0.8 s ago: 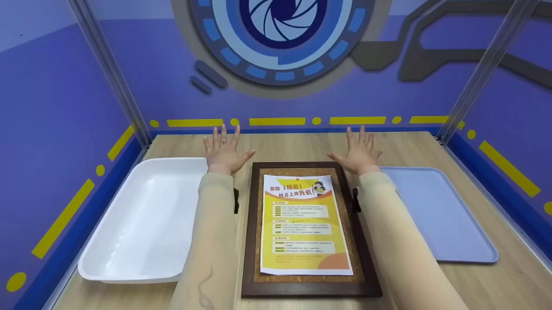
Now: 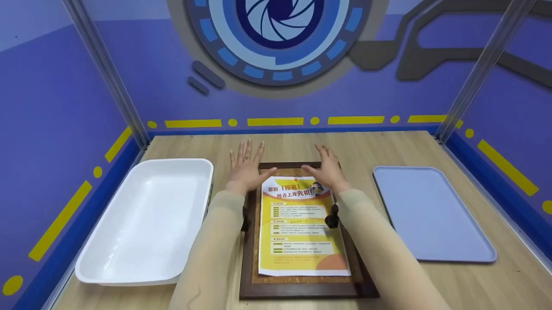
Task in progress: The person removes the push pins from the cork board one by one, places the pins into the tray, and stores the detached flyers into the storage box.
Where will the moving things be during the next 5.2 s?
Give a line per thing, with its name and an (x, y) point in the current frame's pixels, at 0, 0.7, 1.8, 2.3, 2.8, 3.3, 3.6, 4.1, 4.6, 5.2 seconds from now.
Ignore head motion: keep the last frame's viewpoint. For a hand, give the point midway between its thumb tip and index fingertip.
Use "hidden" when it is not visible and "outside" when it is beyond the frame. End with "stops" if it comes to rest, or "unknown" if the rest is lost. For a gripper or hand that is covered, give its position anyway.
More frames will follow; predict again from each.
red push pin: (296, 178) (297, 179) (297, 179) (313, 174) (355, 175) (404, 189) (410, 199) (406, 202) stops
left hand: (274, 158) (296, 194) (296, 208) stops
right hand: (313, 158) (299, 181) (300, 182) (315, 177) (359, 177) (403, 192) (412, 202) (411, 206) (387, 182) (351, 201)

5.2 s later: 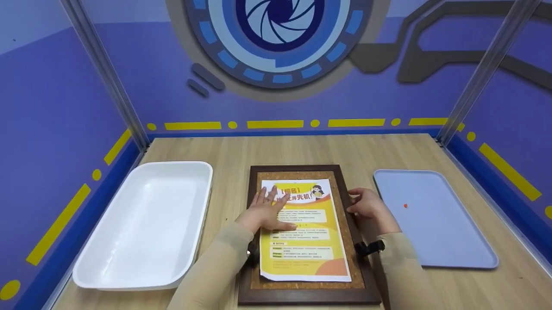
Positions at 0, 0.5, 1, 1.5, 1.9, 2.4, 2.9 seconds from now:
yellow printed flyer: (301, 226) (301, 226) (300, 227) (301, 225) (299, 215) (268, 200) (204, 202)

